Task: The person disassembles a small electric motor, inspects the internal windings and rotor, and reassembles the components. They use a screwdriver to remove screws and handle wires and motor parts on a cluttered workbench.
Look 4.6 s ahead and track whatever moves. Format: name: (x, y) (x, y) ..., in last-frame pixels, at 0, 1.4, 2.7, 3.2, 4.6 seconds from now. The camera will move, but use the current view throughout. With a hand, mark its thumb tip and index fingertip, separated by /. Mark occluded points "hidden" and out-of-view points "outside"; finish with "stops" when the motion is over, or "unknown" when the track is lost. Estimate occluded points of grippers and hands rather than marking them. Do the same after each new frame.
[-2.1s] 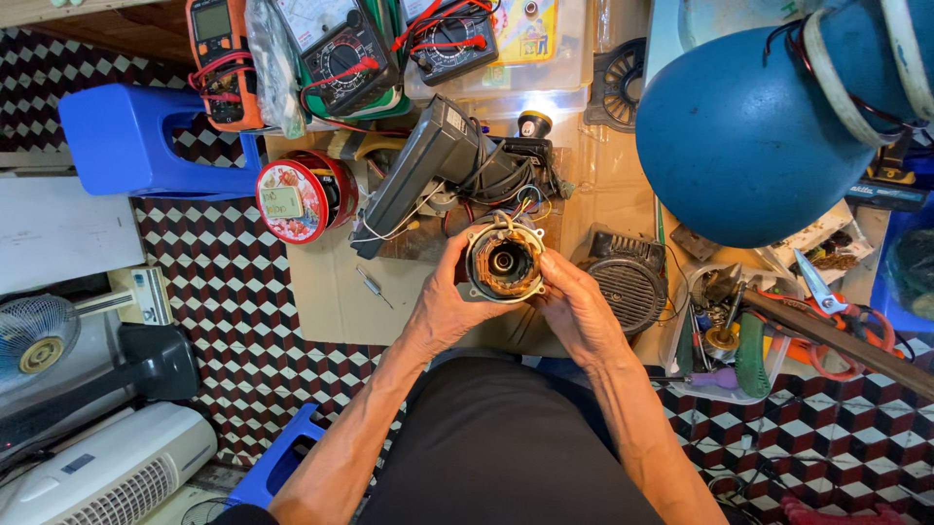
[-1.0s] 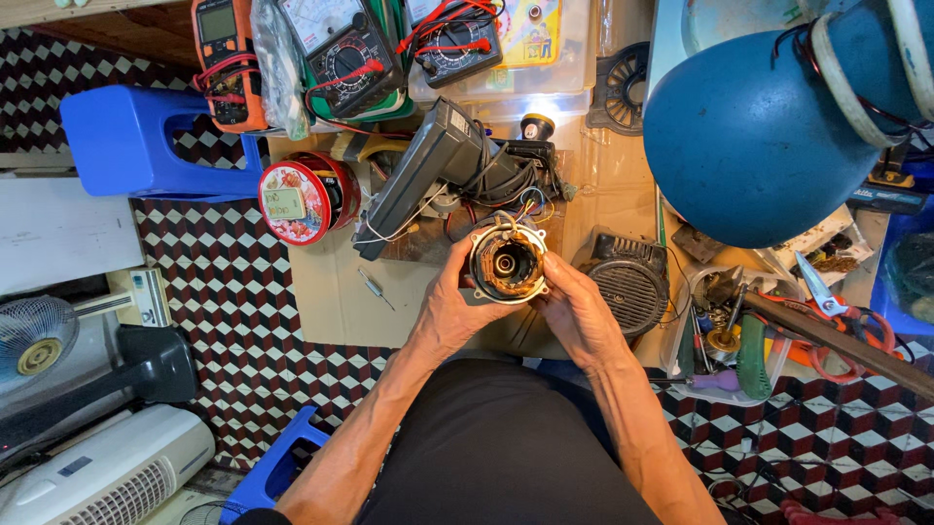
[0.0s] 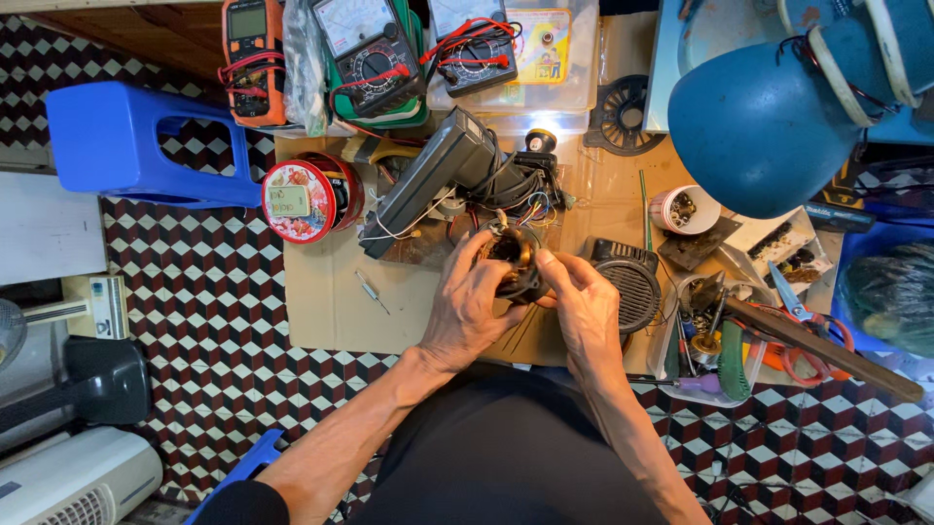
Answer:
motor housing with copper stator windings: (515, 264) (402, 307) (383, 361) (382, 364) (400, 376)
left hand: (524, 306)/(511, 264) (353, 309)/(412, 284) (339, 373)/(399, 326) (334, 374)/(398, 331) (353, 379)/(421, 338)
right hand: (547, 257)/(543, 257) (362, 349)/(423, 277) (345, 405)/(408, 332) (342, 403)/(406, 338) (359, 415)/(425, 357)

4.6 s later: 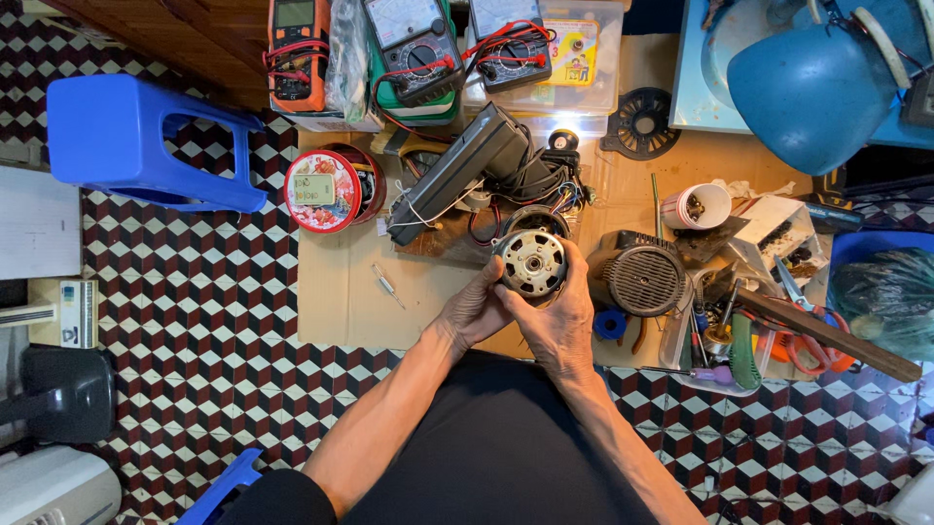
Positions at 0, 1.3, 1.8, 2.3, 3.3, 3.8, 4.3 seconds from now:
motor housing with copper stator windings: (533, 262) (527, 262) (527, 267) (535, 272) (541, 268) (563, 288) (552, 283)
left hand: (495, 261)/(536, 244) (490, 261)/(529, 248) (490, 265)/(531, 248) (496, 270)/(536, 253) (545, 291)/(547, 258) (569, 329)/(558, 282) (509, 265)/(516, 259)
right hand: (500, 292)/(562, 239) (495, 292)/(556, 241) (496, 298)/(556, 246) (503, 302)/(563, 251) (529, 303)/(573, 251) (602, 264)/(573, 257) (592, 261)/(562, 253)

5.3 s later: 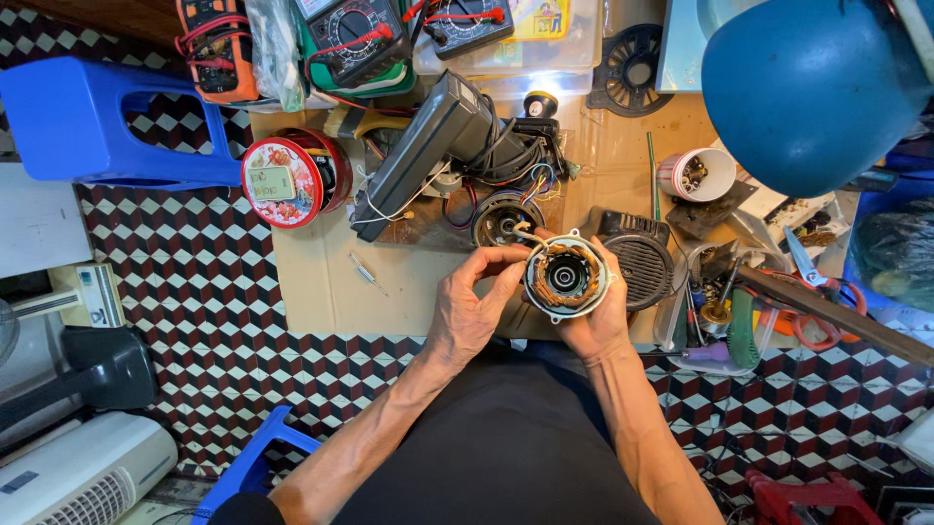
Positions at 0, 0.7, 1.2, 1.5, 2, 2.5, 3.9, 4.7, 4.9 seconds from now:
motor housing with copper stator windings: (566, 276) (606, 289) (697, 339) (709, 378) (694, 417) (664, 478) (911, 477) (883, 515) outside
round metal motor end cap: (505, 223) (505, 223) (505, 223) (505, 223) (505, 223) (505, 223) (673, 349) (662, 415) (661, 424)
left hand: (519, 268)/(523, 255) (618, 350)/(607, 231) (680, 382)/(732, 299) (681, 400)/(738, 338) (660, 441)/(720, 385) (634, 507)/(689, 449) (638, 396)/(608, 361) (642, 384)/(631, 383) (639, 388)/(623, 394)
right hand: (597, 235)/(539, 230) (639, 238)/(594, 244) (757, 300)/(698, 288) (760, 388)/(743, 358) (692, 388)/(685, 357) (707, 435)/(700, 395) outside outside outside

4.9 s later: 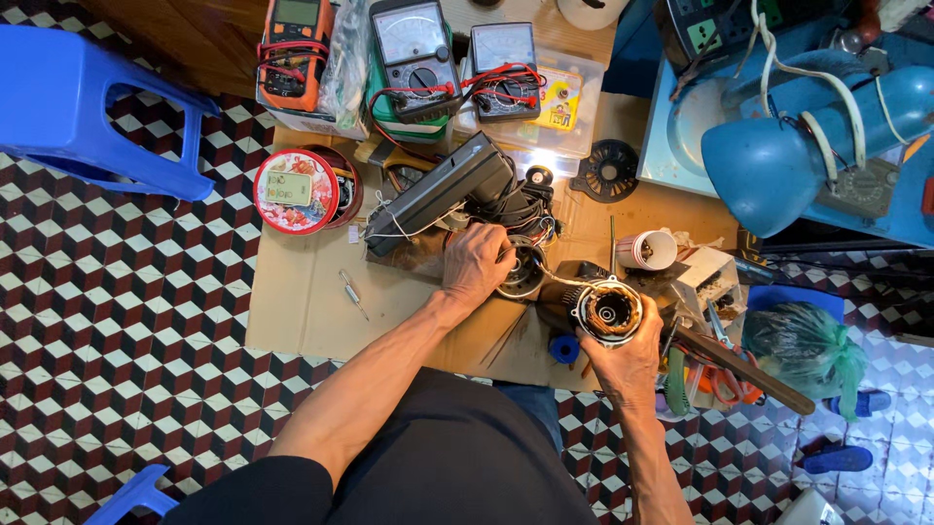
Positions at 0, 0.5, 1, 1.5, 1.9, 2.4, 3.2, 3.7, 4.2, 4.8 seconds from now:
motor housing with copper stator windings: (609, 311) (554, 337) (555, 333) (569, 330) (583, 327) (575, 333) (595, 310) (601, 293) (604, 257) (577, 249)
round metal motor end cap: (518, 268) (515, 273) (524, 276) (528, 282) (533, 286) (567, 262) (559, 263) (556, 258) (557, 264) (540, 270)
left hand: (509, 248)/(501, 247) (498, 258)/(490, 256) (501, 273)/(493, 265) (506, 268)/(502, 260) (514, 250)/(512, 270) (538, 245)/(537, 256) (522, 238)/(515, 237) (516, 230)/(518, 227) (522, 215)/(528, 211) (510, 219)/(516, 224)
right hand: (580, 331)/(638, 293) (537, 340)/(580, 332) (531, 335)/(581, 330) (539, 337)/(602, 328) (552, 336)/(615, 327) (553, 333)/(601, 327) (574, 310)/(625, 306) (569, 313)/(621, 286) (592, 285)/(626, 225) (562, 279)/(597, 218)

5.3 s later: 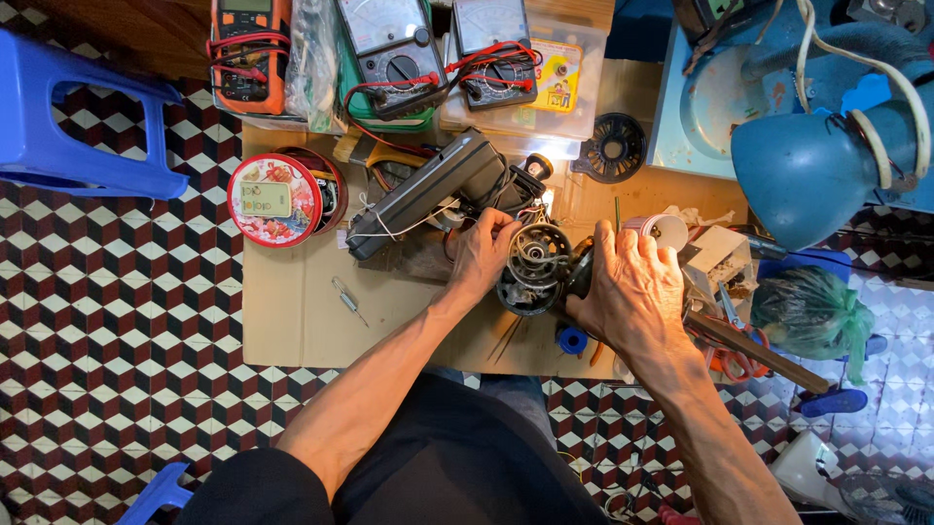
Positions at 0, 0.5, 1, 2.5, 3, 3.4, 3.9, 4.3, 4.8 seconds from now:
motor housing with copper stator windings: (587, 274) (583, 270) (587, 259) (560, 292) (580, 287) (579, 287) (597, 295) stops
left hand: (515, 222)/(506, 224) (521, 226)/(513, 221) (517, 232)/(518, 224) (500, 249)/(494, 239) (492, 247)/(501, 235) (493, 244)/(499, 245) (487, 227)/(493, 231) (507, 240)/(510, 242) (510, 242)/(501, 240)
right hand: (563, 295)/(607, 234) (556, 295)/(609, 230) (562, 276)/(612, 232) (535, 305)/(592, 269) (549, 290)/(611, 268) (551, 304)/(609, 261) (575, 305)/(615, 275) (570, 306)/(618, 268) (566, 306)/(619, 272)

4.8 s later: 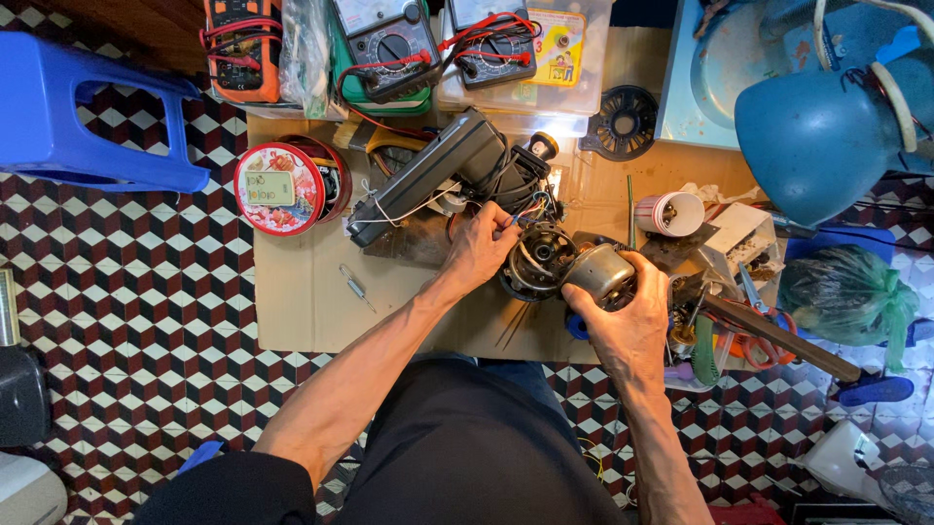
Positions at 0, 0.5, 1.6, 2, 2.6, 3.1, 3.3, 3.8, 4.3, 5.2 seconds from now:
motor housing with copper stator windings: (600, 279) (585, 272) (603, 246) (591, 254) (581, 250) (583, 248) (581, 251) (582, 254) (586, 253) (547, 257)
round metal motor end cap: (541, 255) (561, 240) (565, 234) (557, 243) (549, 241) (552, 239) (552, 241) (553, 241) (557, 241) (533, 284)
left hand: (516, 227)/(507, 225) (533, 218)/(532, 218) (556, 212)/(559, 214) (558, 212)/(565, 205) (557, 200)/(569, 209) (560, 201)/(563, 203) (560, 203)/(563, 206) (560, 205)/(563, 205) (567, 204)/(574, 204) (538, 250)/(543, 227)
right hand: (569, 292)/(626, 255) (562, 299)/(611, 238) (578, 263)/(630, 222) (566, 276)/(619, 223) (562, 279)/(604, 213) (563, 276)/(609, 211) (563, 279)/(607, 214) (564, 283)/(606, 218) (567, 282)/(608, 217) (653, 282)/(698, 256)

